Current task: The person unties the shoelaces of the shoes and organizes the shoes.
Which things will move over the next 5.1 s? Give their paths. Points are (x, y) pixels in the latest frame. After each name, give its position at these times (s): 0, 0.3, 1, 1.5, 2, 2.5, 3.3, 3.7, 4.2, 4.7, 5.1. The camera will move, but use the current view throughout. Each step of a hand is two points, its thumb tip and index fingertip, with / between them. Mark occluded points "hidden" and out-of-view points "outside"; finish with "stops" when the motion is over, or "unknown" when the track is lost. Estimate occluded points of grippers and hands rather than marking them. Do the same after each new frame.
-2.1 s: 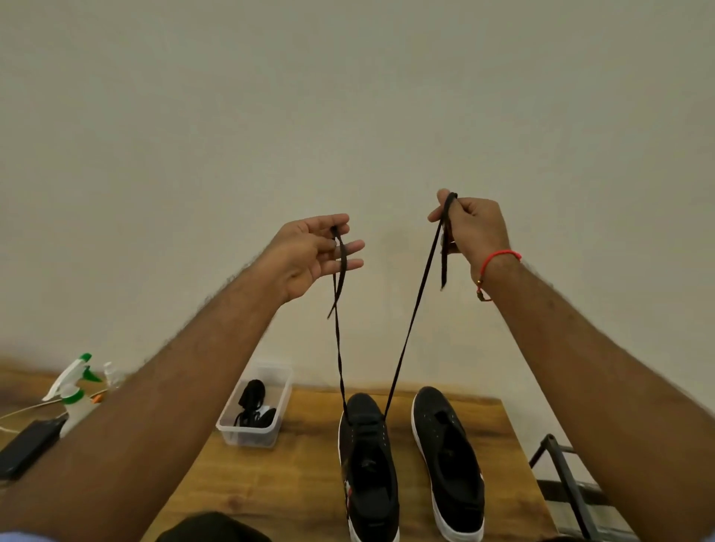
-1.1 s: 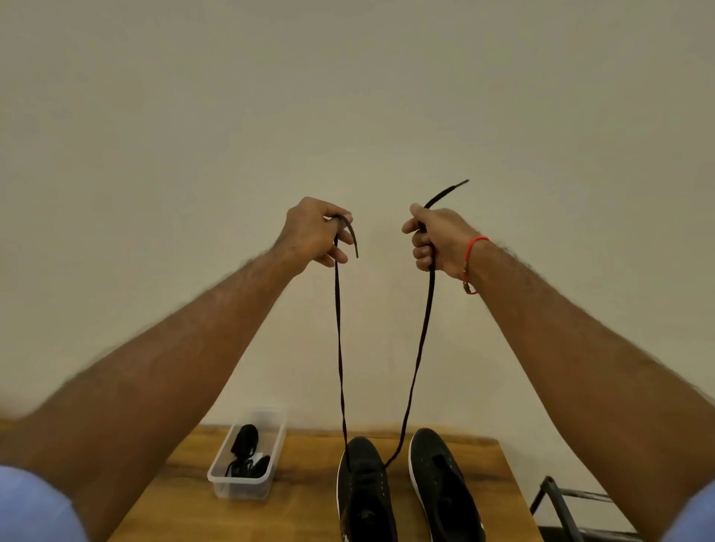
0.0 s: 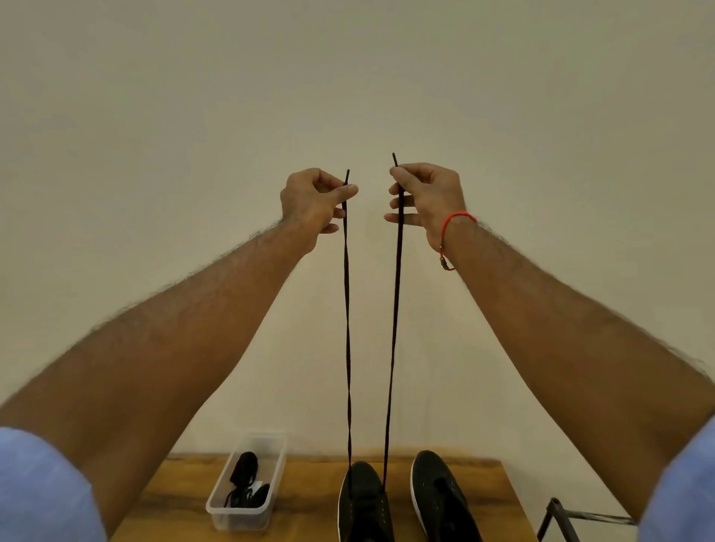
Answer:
black shoelace: (349, 358) (351, 357) (349, 344) (357, 344) (358, 346) (357, 365) (307, 485) (313, 532) outside outside outside
black sneaker with white sole: (365, 512) (365, 512) (365, 512) (365, 512) (365, 512) (365, 512) (365, 512) (365, 512) (345, 479) (356, 488) (357, 489)
left hand: (355, 186)/(342, 187) (361, 177)/(352, 178) (348, 151)/(343, 148) (370, 160)/(363, 159) (373, 156)/(367, 156) (368, 188)/(362, 188) (306, 328)/(301, 326) (339, 453)/(337, 456) (363, 494)/(350, 500) (343, 502)/(341, 487) (349, 489)/(346, 490)
right hand: (396, 174)/(393, 178) (384, 190)/(383, 190) (387, 175)/(389, 174) (382, 159)/(384, 160) (380, 161)/(383, 160) (387, 186)/(388, 186) (387, 372)/(383, 371) (375, 449)/(373, 449) (361, 485)/(359, 484) (359, 503)/(356, 499) (356, 504)/(355, 502)

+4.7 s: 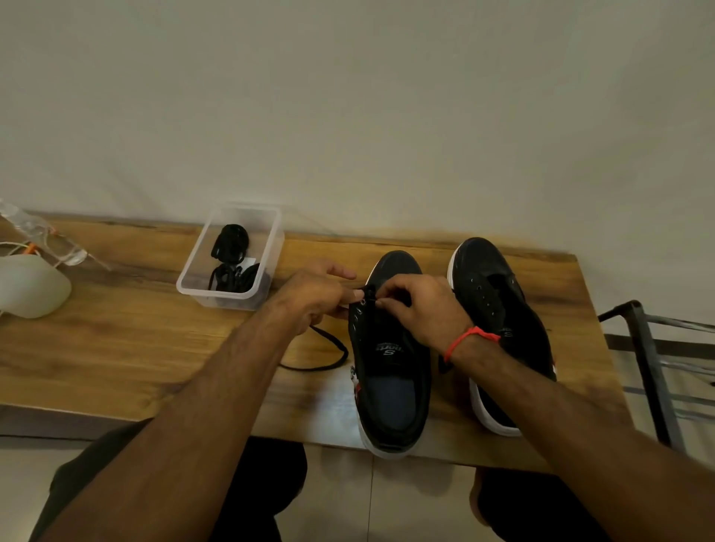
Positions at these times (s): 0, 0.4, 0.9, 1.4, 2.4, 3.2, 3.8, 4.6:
black shoelace: (338, 350) (339, 349) (326, 336) (326, 345) (319, 338) (312, 333) (321, 307) (326, 300)
left hand: (358, 296)/(355, 276) (367, 282)/(363, 282) (349, 272)/(353, 265) (367, 285)/(364, 311) (347, 270)/(351, 285) (347, 260)/(323, 296) (298, 240)/(288, 252) (309, 249)/(295, 257)

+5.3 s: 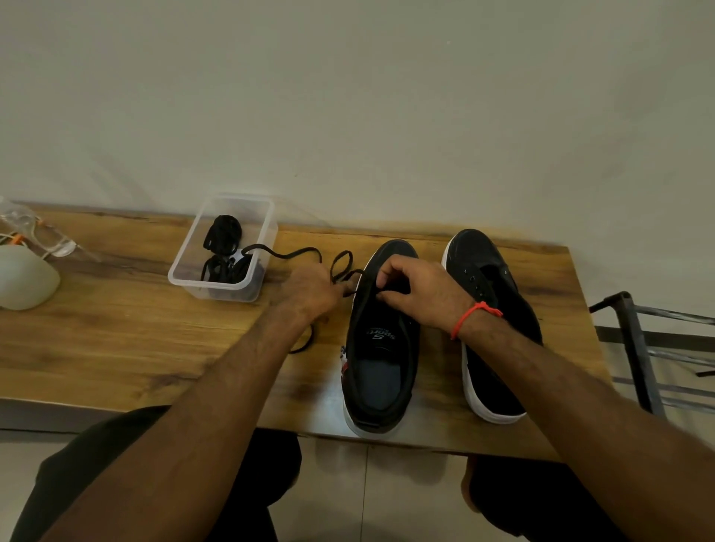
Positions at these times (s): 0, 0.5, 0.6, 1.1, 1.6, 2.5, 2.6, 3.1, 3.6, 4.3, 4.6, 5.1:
black shoelace: (335, 268) (321, 261) (320, 259) (350, 279) (386, 239) (403, 244) (397, 250) (354, 294) (338, 279) (305, 283) stops
left hand: (357, 278)/(332, 297) (354, 261)/(358, 292) (351, 262)/(368, 271) (369, 207)/(374, 209) (387, 211)/(417, 259) (392, 244)/(402, 263) (389, 226)/(407, 254) (387, 217)/(393, 250) (318, 168)/(334, 184) (399, 281)/(400, 280) (399, 289)/(395, 288) (401, 295)/(393, 290)
right hand: (380, 293)/(378, 284) (378, 290)/(377, 268) (379, 289)/(378, 268) (406, 212)/(379, 241) (388, 241)/(377, 262) (434, 211)/(424, 202) (414, 226)/(400, 221) (384, 249)/(371, 255) (400, 262)/(406, 245) (401, 286)/(412, 292) (414, 290)/(412, 298) (416, 289)/(409, 297)

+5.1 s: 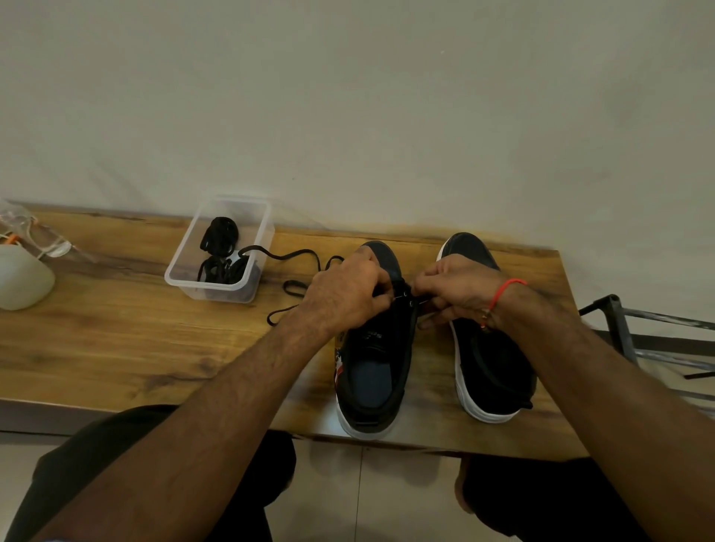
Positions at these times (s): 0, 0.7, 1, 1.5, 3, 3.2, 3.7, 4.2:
black shoelace: (302, 283) (302, 284) (417, 271) (412, 282) (415, 280) (421, 272) (422, 261) (427, 270)
left hand: (395, 296)/(387, 291) (398, 290)/(393, 286) (380, 292)/(376, 263) (364, 293)/(371, 255) (367, 292)/(359, 247) (370, 292)/(359, 251) (369, 272)/(362, 267) (350, 283)/(346, 281)
right hand: (410, 291)/(403, 299) (404, 290)/(404, 296) (440, 237)/(440, 236) (419, 271)/(420, 272) (416, 284)/(420, 284) (443, 247)/(449, 252) (437, 247)/(438, 251) (450, 200)/(448, 236)

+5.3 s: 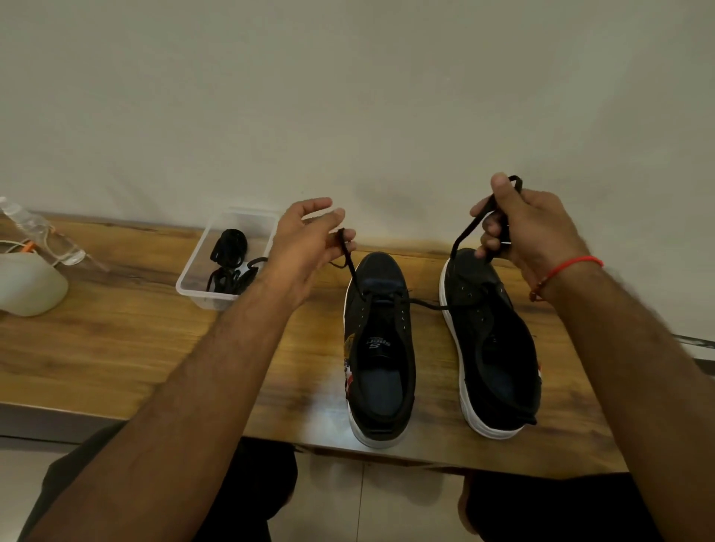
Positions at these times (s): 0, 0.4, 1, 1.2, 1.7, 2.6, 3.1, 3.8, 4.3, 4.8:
black shoelace: (419, 303) (416, 302) (370, 239) (371, 237) (352, 251) (383, 23) outside outside outside outside
left hand: (342, 216)/(332, 206) (336, 234)/(324, 204) (302, 204)/(280, 179) (300, 215)/(295, 209) (307, 110)/(261, 24) unknown
right hand: (497, 176)/(472, 213) (476, 185)/(467, 245) (391, 242)/(375, 260) (398, 220)/(378, 241) (463, 83)/(444, 161) unknown

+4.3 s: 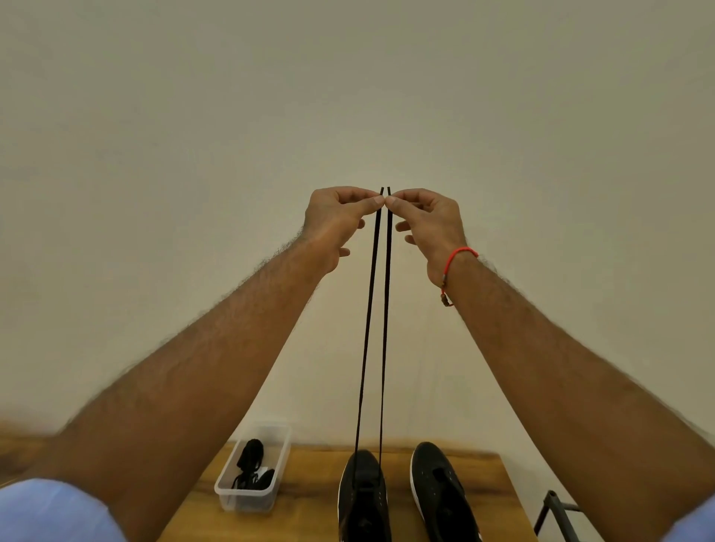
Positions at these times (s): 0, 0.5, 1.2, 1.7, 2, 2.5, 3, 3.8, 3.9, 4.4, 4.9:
black shoelace: (368, 335) (363, 345) (313, 506) (329, 523) (287, 519) (321, 534) (323, 532) (320, 503) (320, 503) (331, 472) (325, 531)
left hand: (386, 199)/(380, 198) (372, 209)/(370, 209) (342, 361)/(341, 363) (335, 455)/(343, 450) (364, 485)/(351, 493) (342, 489)/(344, 496) (346, 483)/(351, 492) (299, 432)/(305, 430) (335, 444)/(340, 447) (290, 425)/(284, 433) (350, 474)/(344, 481)
right hand: (390, 198)/(390, 200) (395, 212)/(394, 213) (381, 367)/(380, 368) (368, 459)/(368, 461) (361, 470)/(359, 471) (358, 488)/(357, 486) (356, 493)/(359, 492) (357, 489)/(358, 478) (358, 489)/(359, 479) stops

